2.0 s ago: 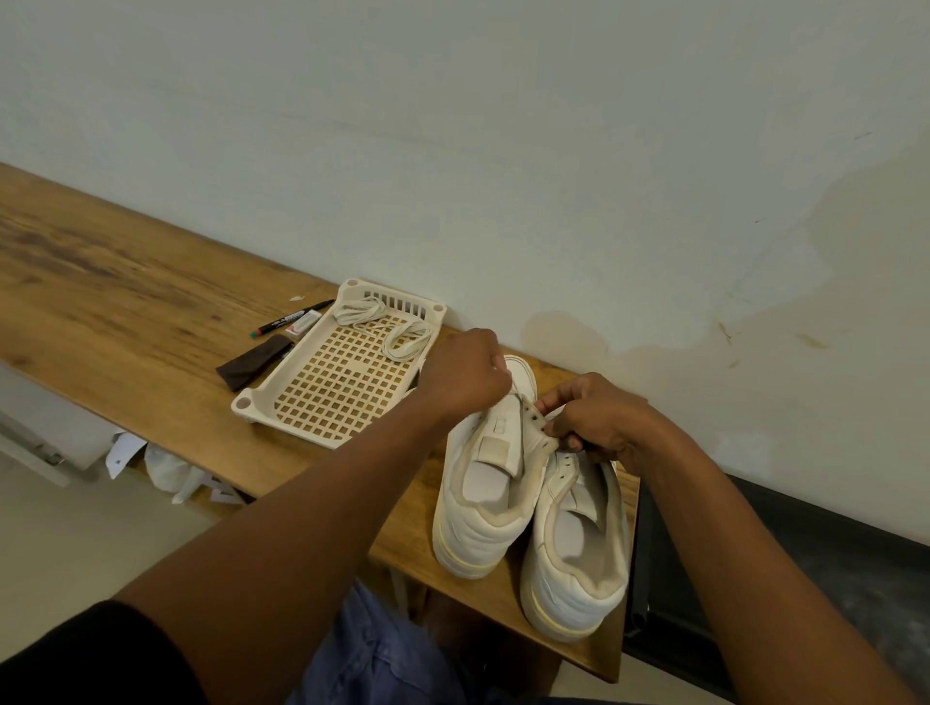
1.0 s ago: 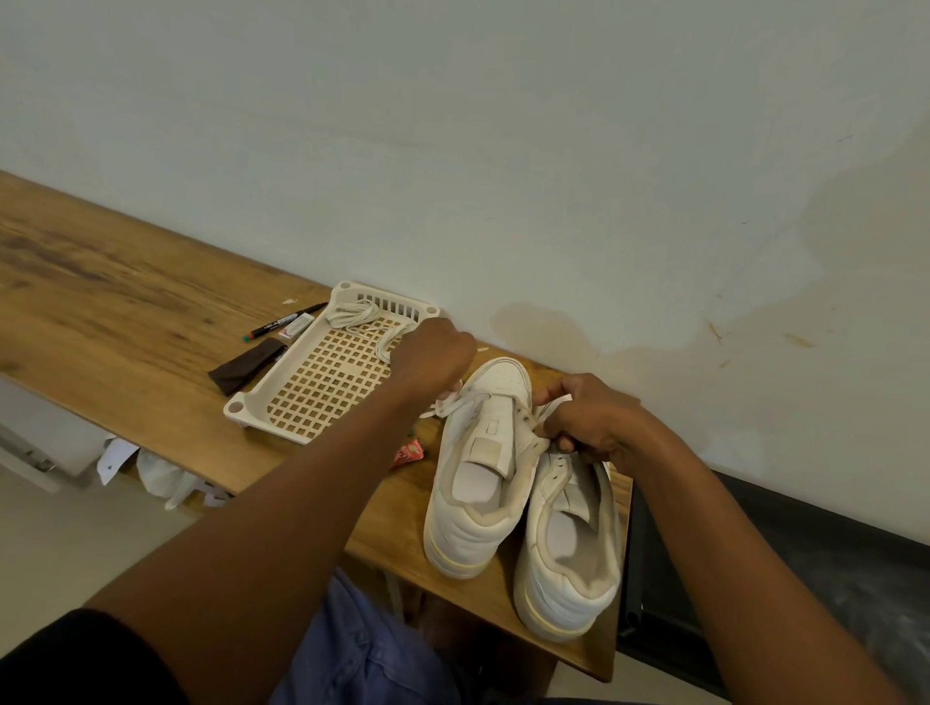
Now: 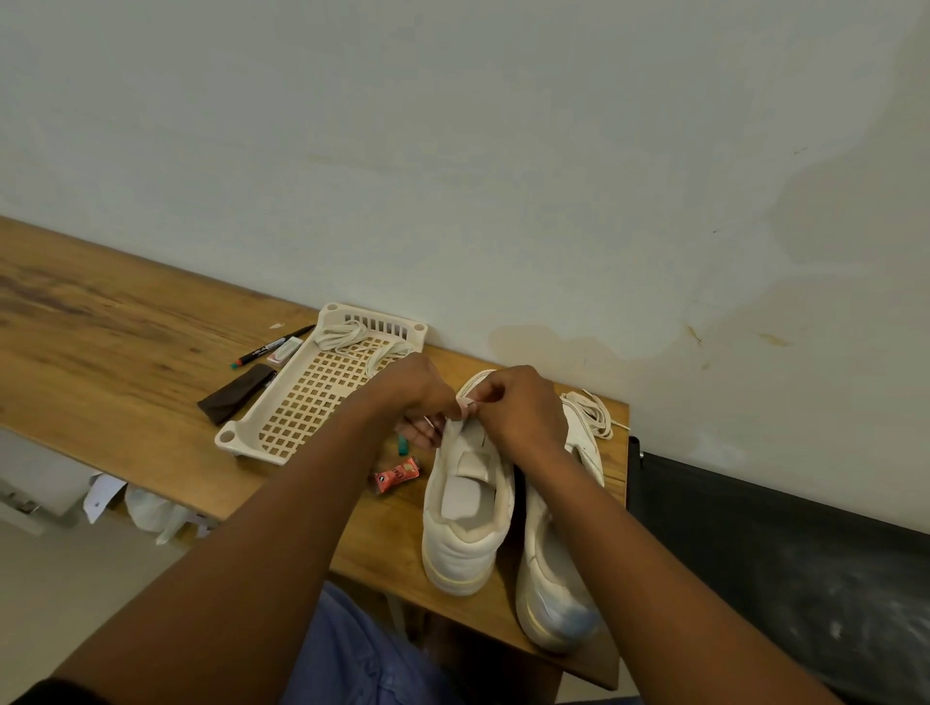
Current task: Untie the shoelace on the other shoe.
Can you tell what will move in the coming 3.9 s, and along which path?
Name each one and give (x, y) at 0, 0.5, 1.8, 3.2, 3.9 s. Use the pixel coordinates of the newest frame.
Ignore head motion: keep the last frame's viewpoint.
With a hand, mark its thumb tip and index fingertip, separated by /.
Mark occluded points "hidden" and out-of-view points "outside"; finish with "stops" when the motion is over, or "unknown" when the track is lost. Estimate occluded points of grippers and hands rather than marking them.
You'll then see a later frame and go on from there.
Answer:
off-white shoelace: (469, 407) (483, 387) (489, 396) (473, 408) (491, 390)
right hand: (475, 407)/(469, 405) (508, 385)/(513, 352) (504, 399)/(500, 369) (493, 409)/(491, 394) (517, 374)/(511, 390)

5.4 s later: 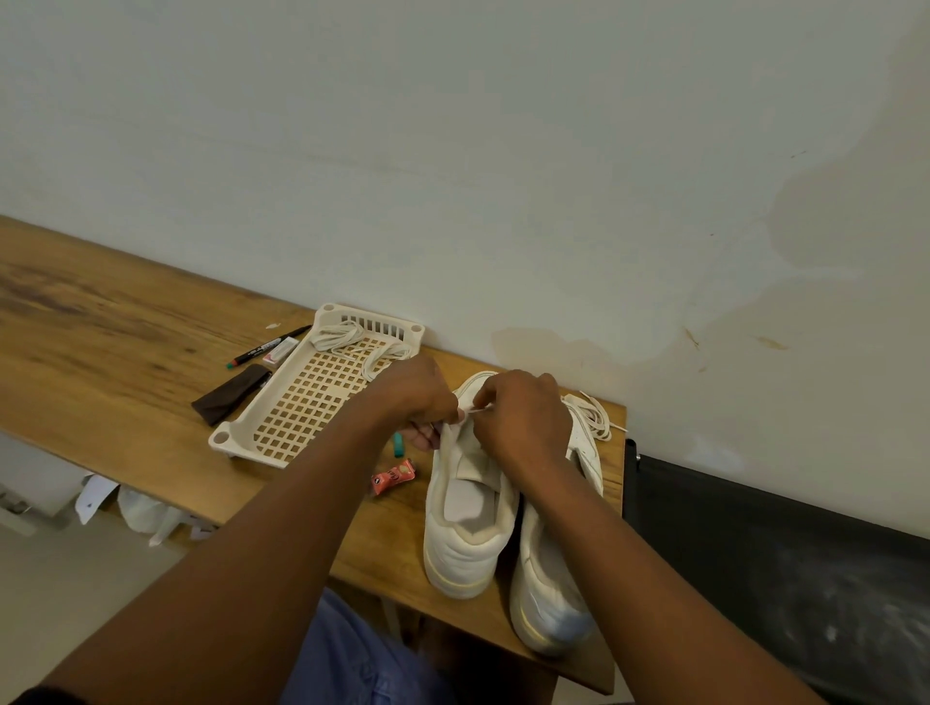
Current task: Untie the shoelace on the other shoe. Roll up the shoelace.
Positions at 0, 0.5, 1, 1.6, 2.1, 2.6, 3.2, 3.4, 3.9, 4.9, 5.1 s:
off-white shoelace: (472, 410) (500, 396) (472, 412) (502, 385) (567, 361) (589, 381) (557, 373) (561, 367) (577, 374) (580, 369) (606, 342)
left hand: (462, 418)/(445, 419) (460, 418)/(445, 419) (455, 431)/(441, 424) (464, 416)/(447, 416) (552, 368)/(561, 363) (559, 343)/(577, 342) (548, 320)/(570, 328) (543, 315)/(565, 318) (553, 326)/(572, 334) (560, 300)/(568, 344) (560, 308)/(568, 348)
right hand: (490, 410)/(479, 402) (533, 382)/(523, 369) (497, 416)/(484, 408) (527, 383)/(516, 384) (589, 346)/(577, 346) (574, 373)/(546, 386) (547, 399)/(527, 411) (544, 391)/(513, 400) (574, 357)/(530, 386) (574, 350)/(550, 389) (608, 316)/(589, 356)

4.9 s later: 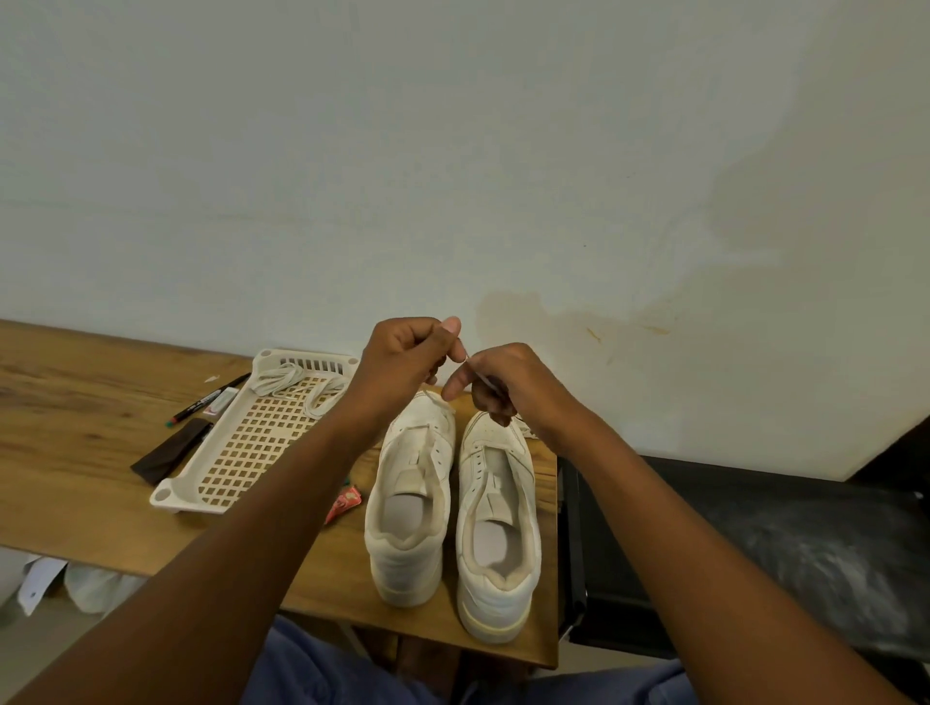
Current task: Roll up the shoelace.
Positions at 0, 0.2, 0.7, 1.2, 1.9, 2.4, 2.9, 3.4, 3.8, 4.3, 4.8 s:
off-white shoelace: (480, 376) (494, 350) (558, 322) (491, 352) (489, 349) (506, 352) (523, 319) (479, 388) (482, 376) stops
left hand: (451, 319)/(464, 357) (454, 327)/(466, 360) (491, 381)/(497, 410) (432, 317)/(443, 349) (440, 321)/(450, 355) (457, 331)/(462, 367) (474, 364)/(482, 391) (467, 363)/(461, 370) (474, 353)/(480, 361) (476, 351)/(467, 363) (478, 343)/(468, 376)
right hand: (475, 361)/(457, 398) (491, 327)/(476, 364) (593, 277)/(549, 266) (483, 312)/(462, 362) (473, 304)/(462, 372) (518, 302)/(467, 356) (561, 275)/(493, 279) (480, 318)/(445, 386) (489, 305)/(454, 401) (502, 302)/(473, 398) (507, 306)/(471, 393)

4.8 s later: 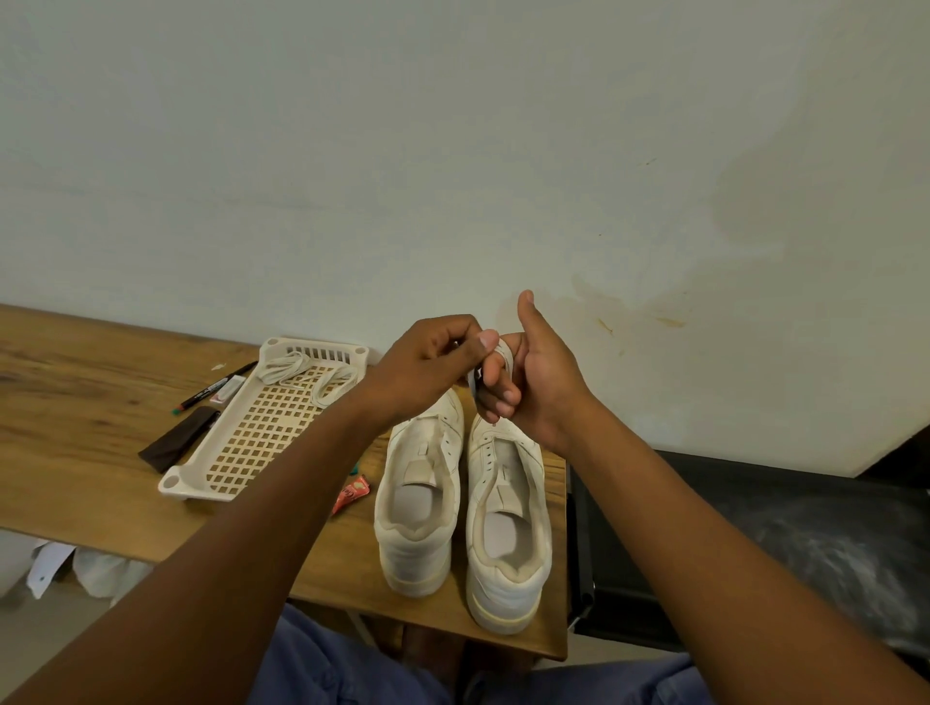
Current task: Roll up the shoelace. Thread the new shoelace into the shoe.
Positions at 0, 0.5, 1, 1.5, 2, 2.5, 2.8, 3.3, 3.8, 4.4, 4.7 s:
off-white shoelace: (494, 362) (486, 378) (474, 365) (456, 358) (453, 363) (443, 375) (443, 386) stops
flat white shoelace: (334, 384) (334, 384) (334, 384) (334, 384) (334, 384) (334, 384) (334, 384) (338, 383) (328, 364) (487, 335) (480, 372)
left hand: (493, 332)/(481, 366) (502, 333)/(495, 363) (464, 318)/(457, 354) (440, 317)/(448, 350) (428, 338)/(440, 366) (448, 431)/(443, 404) (423, 404)/(419, 399) (329, 413)/(331, 388) (331, 371)/(322, 367) (466, 337)/(474, 335) (454, 372)/(456, 384)
right hand: (523, 296)/(486, 383) (509, 320)/(497, 367) (480, 326)/(477, 329) (458, 352)/(479, 327) (470, 363)/(463, 352) (458, 375)/(447, 366) (460, 380)/(444, 381) (470, 400)/(450, 391) (472, 409)/(459, 400) (493, 349)/(495, 302) (523, 319)/(502, 323)

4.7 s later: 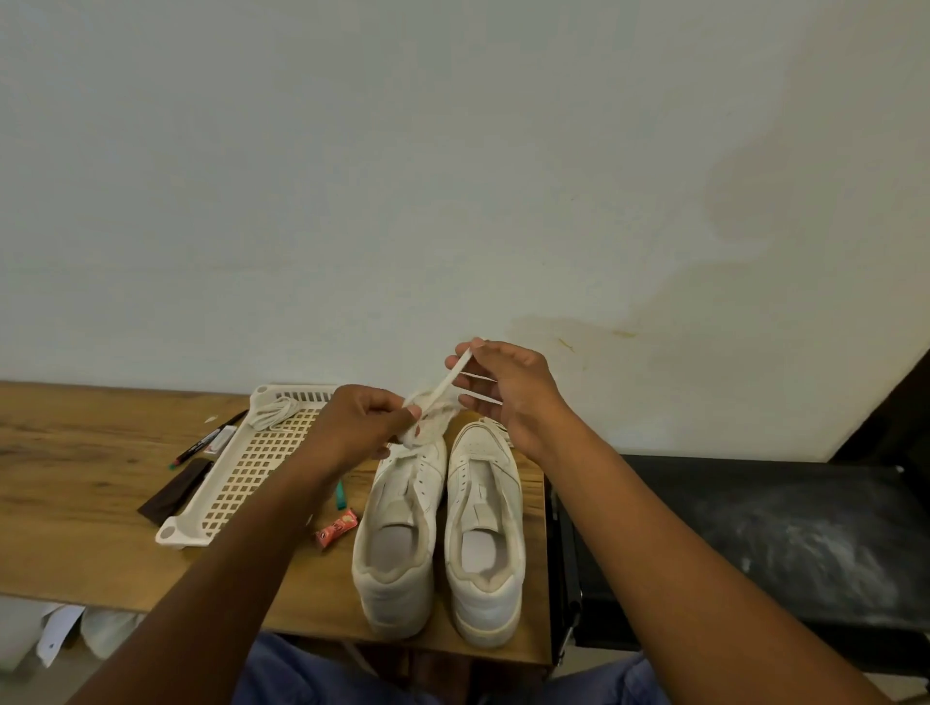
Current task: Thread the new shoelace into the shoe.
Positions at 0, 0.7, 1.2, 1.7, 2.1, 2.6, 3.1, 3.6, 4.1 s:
flat white shoelace: (437, 400) (421, 457) (413, 462) (437, 476) (487, 469) (485, 467) (474, 494) (475, 494) (491, 469)
left hand: (416, 402)/(420, 413) (430, 373)/(439, 377) (418, 382)/(438, 375) (473, 434)/(477, 436) (473, 467)/(481, 472) (469, 465)/(468, 476) (480, 460)/(475, 468) stops
right hand: (475, 347)/(459, 353) (427, 408)/(425, 422) (474, 437)/(486, 431) (482, 492)/(502, 474) (511, 480)/(515, 479) (513, 480)/(507, 467) (515, 481)/(504, 468) (513, 481)/(502, 465) (507, 487)/(504, 472)

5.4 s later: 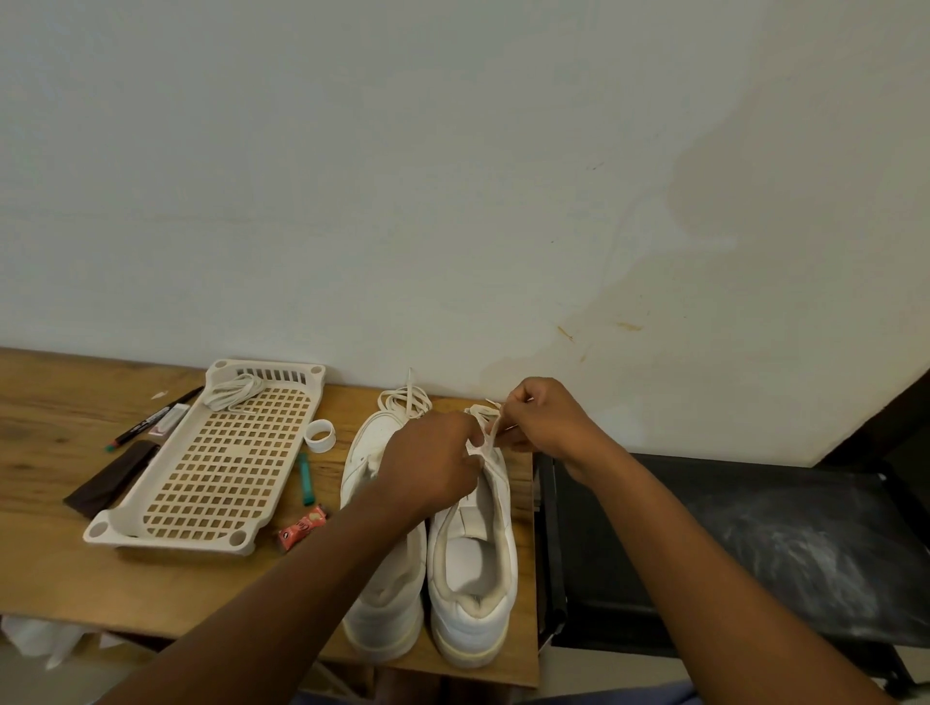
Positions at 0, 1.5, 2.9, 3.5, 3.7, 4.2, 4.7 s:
flat white shoelace: (487, 440) (491, 430) (523, 386) (452, 396) (378, 381) (426, 456) (506, 442)
left hand: (476, 453)/(483, 430) (477, 458)/(452, 462) (479, 468)/(462, 434) (435, 354)/(436, 366) (369, 323)/(376, 343) (406, 432)/(438, 428) (489, 482)/(474, 440)
right hand: (509, 410)/(507, 416) (509, 383)/(505, 404) (540, 354)/(539, 369) (519, 445)/(538, 448) (517, 450)/(532, 447) (500, 460)/(503, 450) (511, 395)/(516, 413)

